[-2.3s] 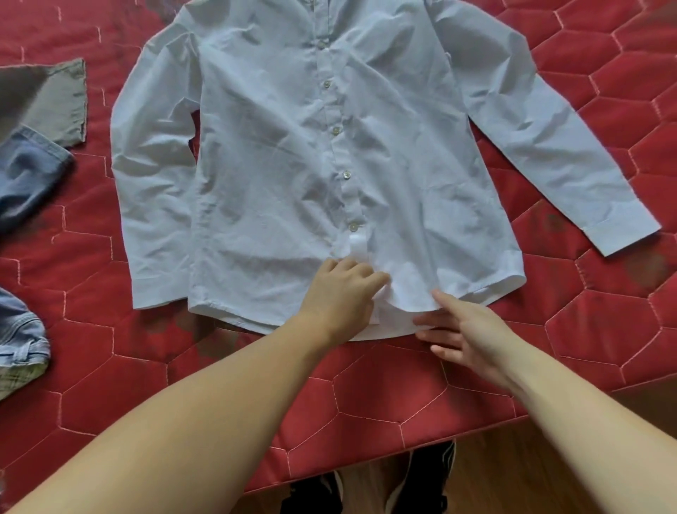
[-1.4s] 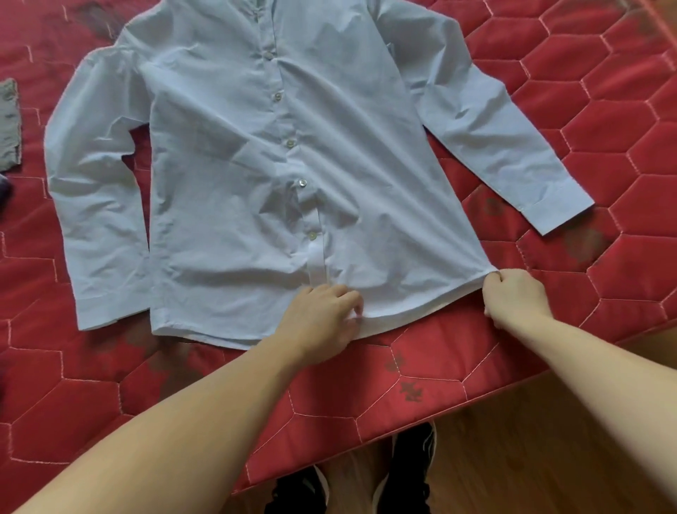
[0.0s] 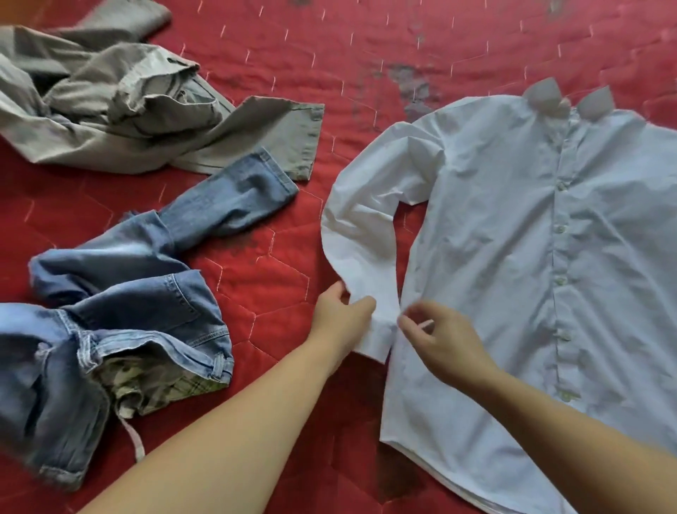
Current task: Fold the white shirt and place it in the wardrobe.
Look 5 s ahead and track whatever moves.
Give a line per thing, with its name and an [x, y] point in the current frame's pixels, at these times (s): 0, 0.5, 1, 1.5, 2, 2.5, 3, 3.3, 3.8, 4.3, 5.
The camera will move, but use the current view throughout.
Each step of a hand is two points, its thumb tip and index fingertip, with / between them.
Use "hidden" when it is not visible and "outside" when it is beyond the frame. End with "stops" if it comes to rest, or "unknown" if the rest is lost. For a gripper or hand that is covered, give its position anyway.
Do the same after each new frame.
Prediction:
white button-up shirt: [550, 297] [586, 261] [581, 269] [559, 244] [545, 237] [534, 230] [508, 213] [501, 209] [498, 209] [521, 254] [552, 285]
left hand: [368, 303]/[371, 292] [403, 239]/[411, 245] [453, 223]/[426, 212] [427, 174]/[417, 167] [441, 215]/[447, 186] [374, 183]/[376, 183] [376, 192]/[371, 197] [369, 187]/[371, 174] [374, 196]/[377, 206] [386, 195]/[375, 186] [452, 258]/[440, 226]
right hand: [395, 314]/[398, 317] [505, 270]/[497, 273] [549, 356]/[533, 368] [508, 265]/[504, 267] [460, 164]/[463, 182] [444, 125]/[448, 154] [416, 106]/[409, 112] [413, 142]/[418, 138] [409, 104]/[401, 113] [465, 227]/[490, 231] [578, 354]/[570, 353]

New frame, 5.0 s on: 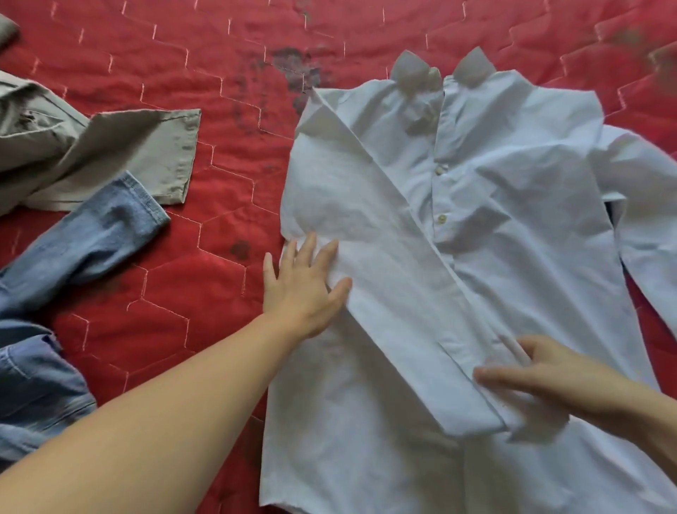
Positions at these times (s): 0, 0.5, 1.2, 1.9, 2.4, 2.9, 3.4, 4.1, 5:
white button-up shirt: [450, 297] [463, 307] [465, 306] [540, 312] [487, 282] [453, 265] [455, 243] [443, 256] [444, 231]
left hand: [346, 275]/[333, 237] [404, 287]/[403, 242] [504, 413]/[508, 377] outside [518, 225]/[533, 241] [400, 278]/[407, 290] [439, 255]/[394, 264] [419, 233]/[403, 255] [495, 205]/[497, 168]
right hand: [473, 384]/[471, 379] [511, 487]/[512, 479] outside outside [609, 295]/[600, 340] [598, 181]/[563, 176] [650, 131]/[621, 137] [593, 87]/[585, 98] [579, 135]/[587, 153]

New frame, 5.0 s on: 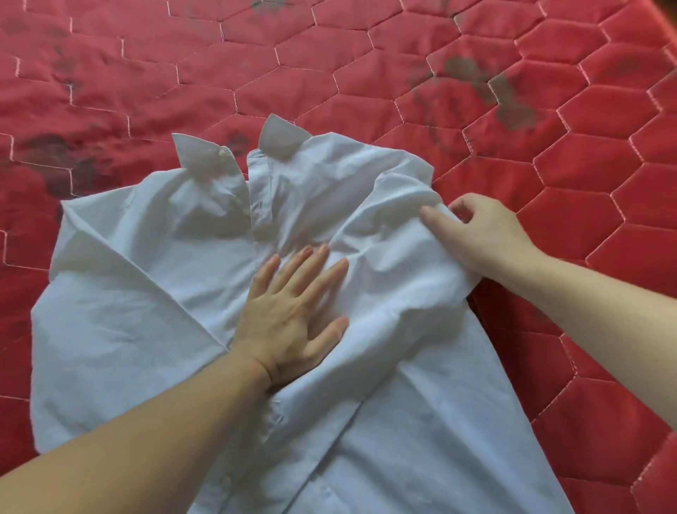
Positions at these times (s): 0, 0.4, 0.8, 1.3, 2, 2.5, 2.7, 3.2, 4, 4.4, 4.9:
white button-up shirt: [286, 366] [295, 393] [311, 395] [311, 371] [317, 387] [307, 362] [309, 356] [312, 363] outside [285, 493] [308, 503]
left hand: [342, 317]/[341, 260] [407, 347]/[384, 309] [355, 396]/[360, 374] [410, 246]/[375, 196] [346, 409]/[365, 372] [381, 355]/[383, 296] [377, 358]/[382, 295] [374, 356]/[384, 296] outside outside outside
right hand: [422, 207]/[440, 223] [439, 311]/[460, 317] [487, 300]/[493, 318] [441, 278]/[484, 232] [492, 302]/[476, 269] [422, 192]/[417, 166] [419, 176]/[420, 181] [369, 270]/[367, 220] outside/[252, 493] outside/[259, 507] outside

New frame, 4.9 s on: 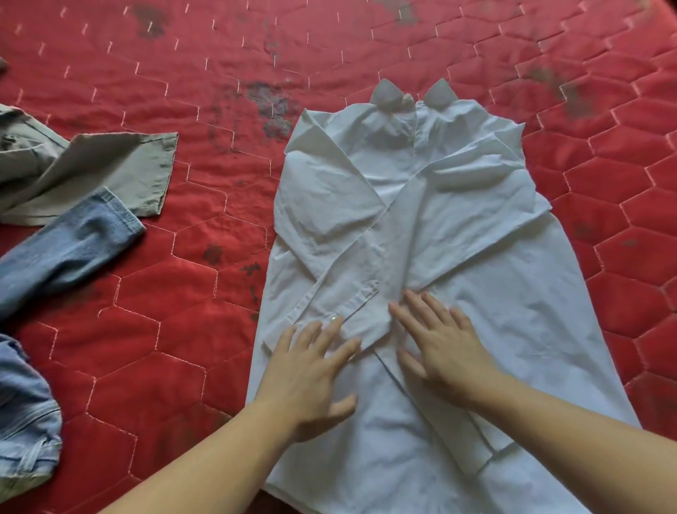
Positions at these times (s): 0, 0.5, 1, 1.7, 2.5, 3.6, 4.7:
white button-up shirt: [418, 291] [417, 285] [418, 286] [418, 303] [419, 298] [424, 215] [414, 248]
left hand: [359, 392]/[358, 336] [325, 345]/[332, 332] [310, 358]/[319, 345] outside/[347, 471] [249, 455]/[279, 446] [265, 171]/[263, 158] [379, 332]/[405, 307]
right hand: [395, 350]/[387, 300] [426, 276]/[423, 275] [454, 274]/[451, 272] outside/[464, 460] outside/[653, 511] [588, 183]/[604, 182] [467, 330]/[445, 323]

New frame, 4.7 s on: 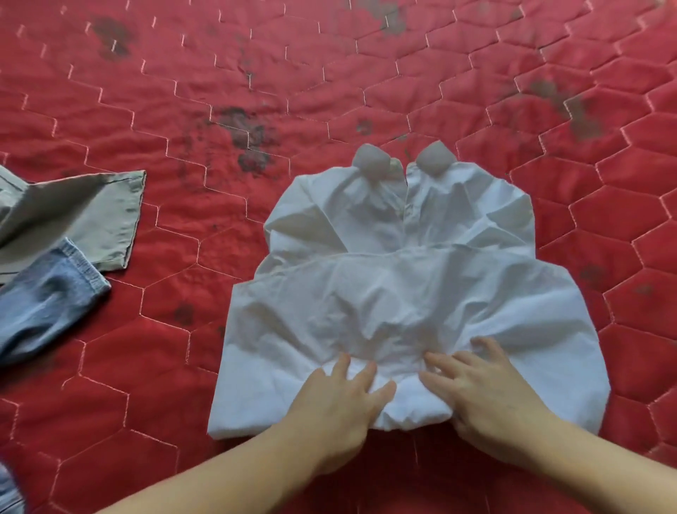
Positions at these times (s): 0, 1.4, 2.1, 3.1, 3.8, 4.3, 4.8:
white button-up shirt: [404, 302] [408, 344] [404, 337] [412, 351] [410, 363] stops
left hand: [365, 406]/[394, 372] [321, 308]/[323, 277] [361, 198]/[368, 161] [391, 269]/[353, 275] [330, 363]/[351, 334] [331, 346]/[340, 332] [328, 413]/[345, 369]
right hand: [462, 411]/[438, 394] [427, 202]/[426, 158] [451, 235]/[467, 238] [467, 315]/[439, 287] [481, 377]/[453, 353] [489, 338]/[469, 318] [482, 416]/[472, 365]

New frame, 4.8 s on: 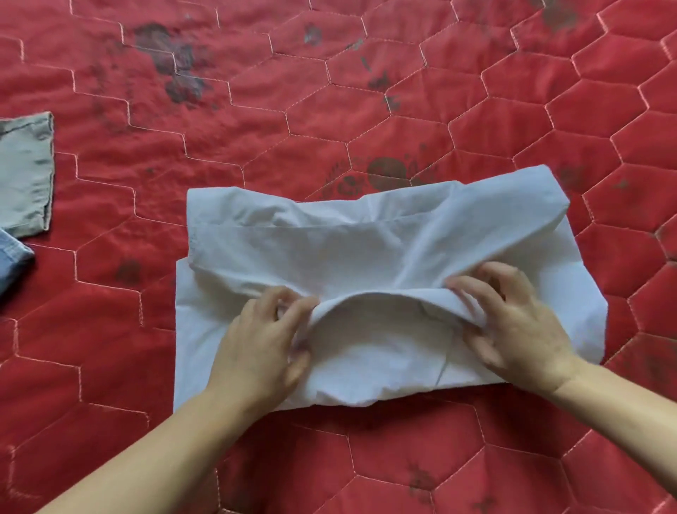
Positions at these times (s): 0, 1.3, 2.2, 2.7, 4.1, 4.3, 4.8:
white button-up shirt: [386, 291] [391, 295] [384, 301] [399, 303] [387, 309] stops
left hand: [306, 353]/[319, 306] [311, 348]/[293, 363] [345, 283]/[305, 227] [337, 323]/[291, 248] [282, 297]/[256, 243] [352, 381]/[339, 317] [296, 353]/[337, 353]
right hand: [467, 333]/[453, 280] [473, 303]/[470, 312] [546, 215]/[542, 229] [456, 260]/[461, 220] [412, 402]/[356, 381] [398, 446]/[382, 392] [488, 355]/[463, 349]

